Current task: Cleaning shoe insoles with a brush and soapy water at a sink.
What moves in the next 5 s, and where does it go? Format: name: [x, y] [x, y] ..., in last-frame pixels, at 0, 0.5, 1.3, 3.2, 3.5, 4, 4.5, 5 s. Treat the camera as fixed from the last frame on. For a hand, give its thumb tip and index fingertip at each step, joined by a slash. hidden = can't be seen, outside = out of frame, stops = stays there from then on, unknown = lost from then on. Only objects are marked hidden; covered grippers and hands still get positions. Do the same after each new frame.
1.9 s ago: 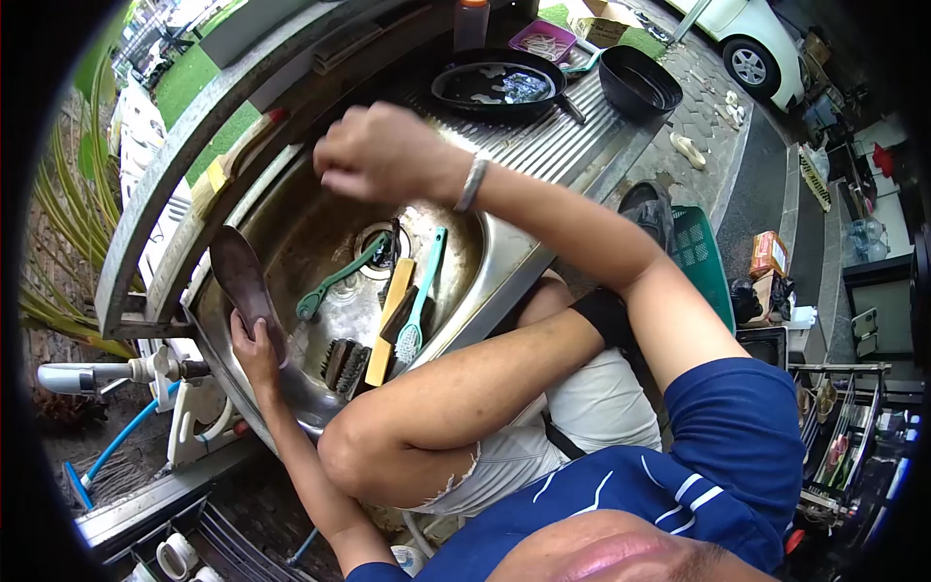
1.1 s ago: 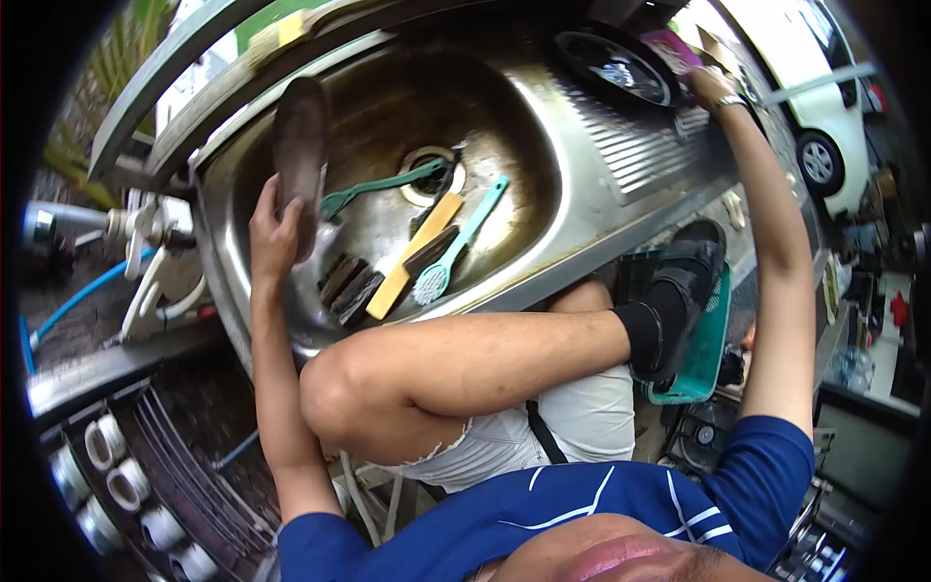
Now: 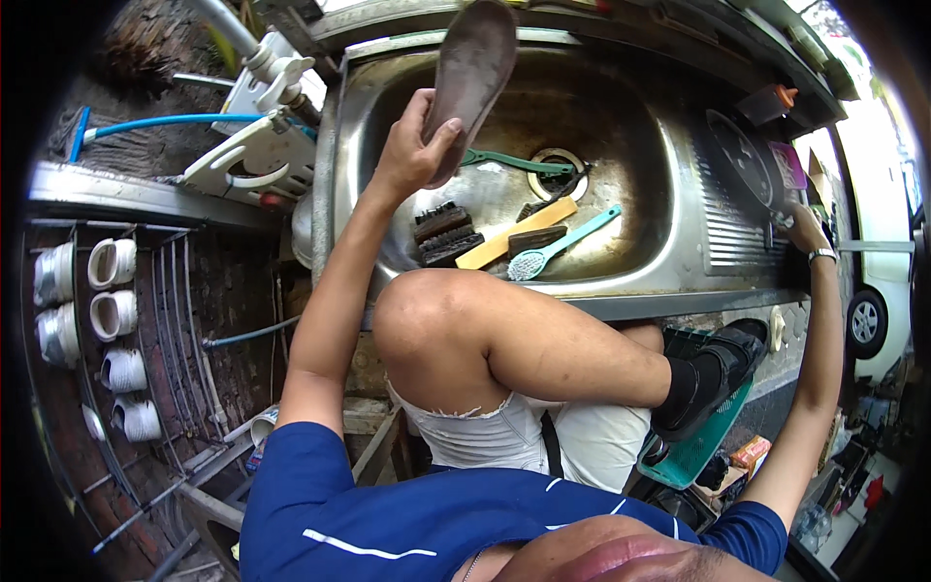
brown shoe insole: [470, 84] [363, 73] [390, 155] [374, 125] [355, 168] [361, 163] stops
teal long-handled scrub brush: [783, 218] [811, 203] [683, 149] [619, 181] stops
white plastic tap handle: [284, 79] [307, 73] stops
left hand: [455, 124]/[449, 103] [351, 117]/[336, 103] [400, 192]/[396, 170] [363, 93]/[403, 96] [338, 137]/[379, 135] [346, 132]/[383, 129] stops
right hand: [777, 231]/[779, 209] [810, 213]/[816, 193] [662, 161]/[678, 132] [609, 199]/[616, 172] [606, 199]/[612, 169] stops

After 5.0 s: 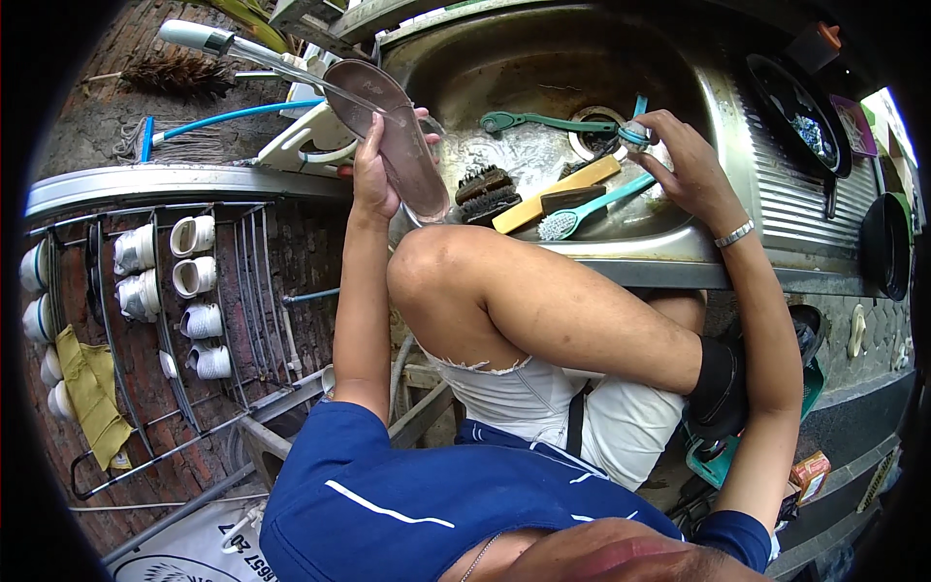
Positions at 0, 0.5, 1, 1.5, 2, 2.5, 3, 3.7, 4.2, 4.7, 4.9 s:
brown shoe insole: [393, 137] [385, 116] [337, 114] [686, 111] [745, 188] [745, 200] [739, 203] [745, 206] [743, 208] [749, 202] [745, 200]
teal long-handled scrub brush: [634, 135] [636, 136] [666, 108] [817, 65] [795, 103] [761, 189] [753, 224] [769, 186] [794, 152] [774, 160] [760, 168]
left hand: [374, 116]/[411, 106] [376, 94]/[382, 91] [326, 94]/[334, 91] [679, 101]/[659, 48] [719, 254]/[734, 199] [733, 279]/[738, 235] [724, 290]/[728, 259] [729, 288]/[732, 264] [729, 290]/[737, 239] [732, 290]/[745, 233] [729, 299]/[744, 242]
right hand: [637, 155]/[638, 124] [639, 158]/[639, 128] [659, 125]/[663, 96] [821, 52]/[812, 58] [788, 107]/[790, 90] [754, 190]/[761, 178] [751, 207]/[759, 193] [760, 192]/[769, 179] [782, 138]/[791, 138] [768, 160]/[779, 143] [743, 187]/[754, 174]

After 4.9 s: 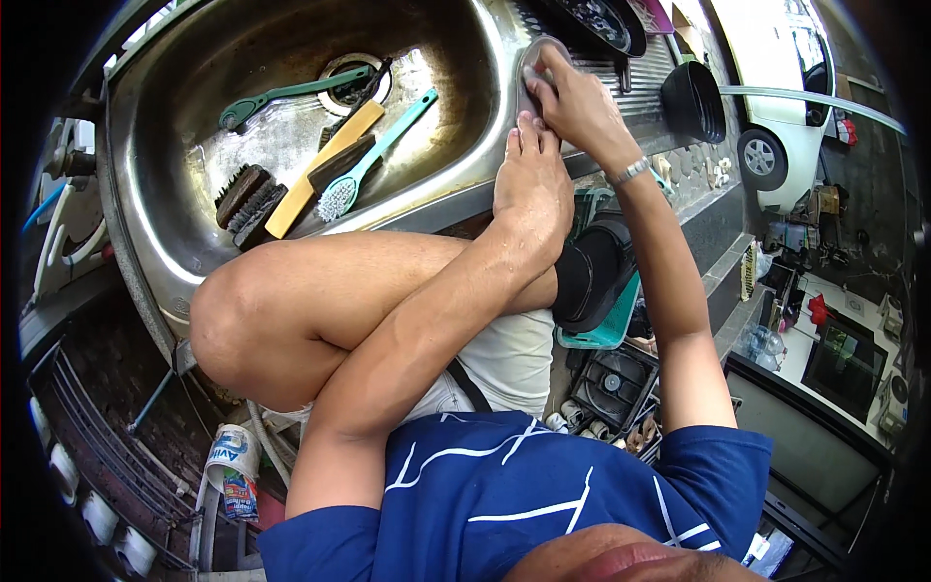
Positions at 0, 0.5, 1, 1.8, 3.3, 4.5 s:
teal long-handled scrub brush: [541, 65] [536, 98] [529, 86] [532, 93] [542, 82] [549, 70]
right hand: [526, 87]/[534, 72] [526, 93]/[535, 80] [521, 83]/[534, 72] [521, 83]/[533, 74] [540, 84]/[550, 70] [546, 79]/[556, 68]

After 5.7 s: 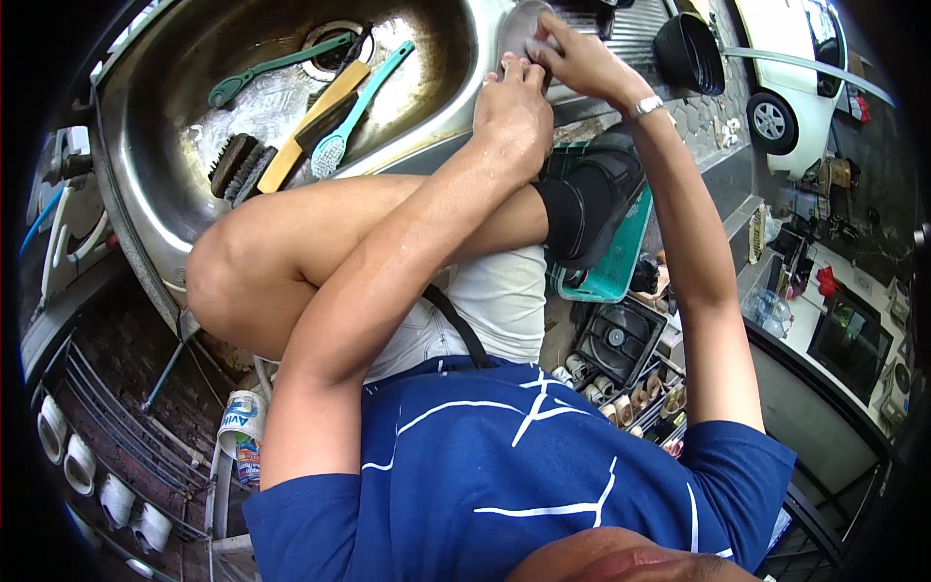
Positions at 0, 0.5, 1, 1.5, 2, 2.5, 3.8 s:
brown shoe insole: [516, 44] [523, 39] [524, 36] [536, 76] [474, 37] [240, 125] [139, 124]
teal long-handled scrub brush: [543, 44] [547, 23] [546, 22] [577, 46] outside [236, 64] [290, 17]
left hand: [541, 124]/[529, 100] [548, 124]/[537, 99] [549, 116]/[534, 90] [513, 84]/[479, 2] unknown
right hand: [536, 36]/[545, 25] [539, 34]/[546, 25] [535, 21]/[545, 5] [543, 44]/[588, 33] outside [220, 98]/[228, 90] [265, 31]/[269, 39]

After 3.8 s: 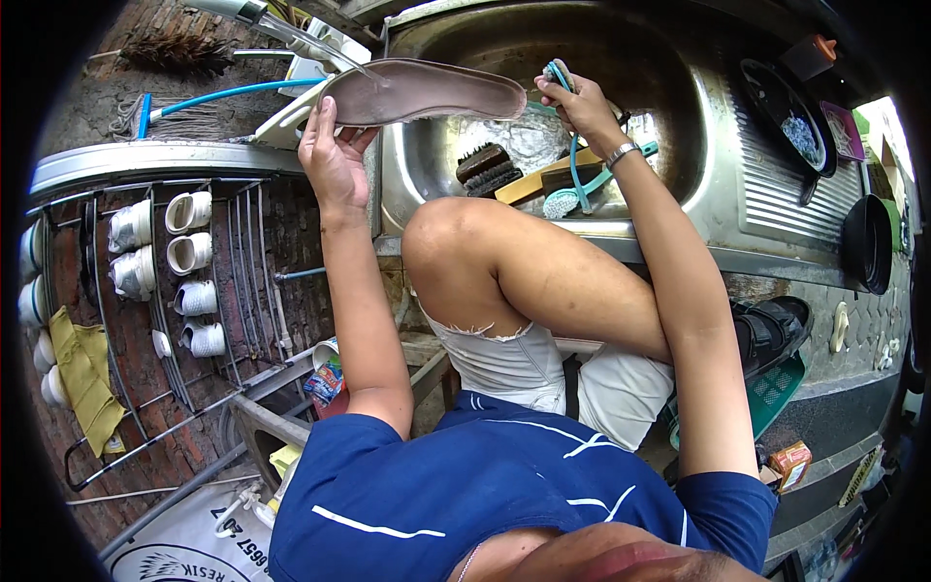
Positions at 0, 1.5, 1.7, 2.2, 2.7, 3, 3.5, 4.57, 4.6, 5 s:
brown shoe insole: [422, 92] [514, 76] [506, 84] [496, 87] [506, 77] [543, 64] [580, 48] [594, 19] [597, 24] [589, 34]
teal long-handled scrub brush: [560, 80] [586, 59] [579, 60] [575, 63] [587, 56] [588, 33] [617, 41] [691, 24] [697, 18] [823, 78]
left hand: [327, 101]/[338, 92] [467, 94]/[446, 70] [468, 93]/[443, 77] [435, 94]/[438, 86] [328, 102]/[356, 82] [283, 89]/[305, 69] [259, 45]/[279, 24] [588, 33]/[567, 16] [590, 34]/[573, 18] [575, 37]/[552, 7]
right hand: [538, 81]/[539, 89] [604, 39]/[558, 44] [580, 44]/[553, 48] [550, 60]/[544, 61] [559, 55]/[558, 53] [567, 29]/[579, 10] [597, 41]/[616, 25] [659, 23]/[697, 24] [671, 17]/[704, 22] unknown

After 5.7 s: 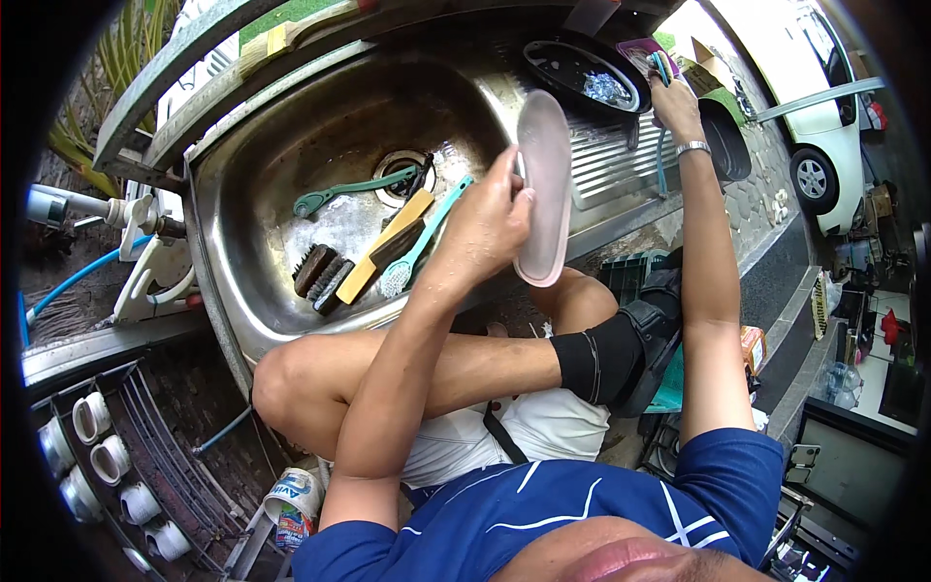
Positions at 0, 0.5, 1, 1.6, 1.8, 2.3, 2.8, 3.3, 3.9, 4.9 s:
brown shoe insole: [544, 186] [551, 216] stops
teal long-handled scrub brush: [660, 70] [637, 93] [640, 86] [550, 52] [465, 65] [359, 147] stops
black frying pan: [585, 74] [580, 77] [578, 74] [432, 72] [345, 119] [285, 216] [290, 216] stops
left hand: [525, 193]/[509, 150] [323, 168]/[285, 121] [194, 221]/[133, 229] [200, 236]/[190, 219] [207, 225]/[212, 206] [225, 221]/[231, 222] [233, 222]/[230, 227] stops
right hand: [644, 71]/[659, 92] [636, 98]/[636, 100] [634, 96]/[624, 95] [538, 68]/[533, 73] [458, 85]/[454, 89] [354, 163]/[356, 168] [352, 167]/[355, 177] stops

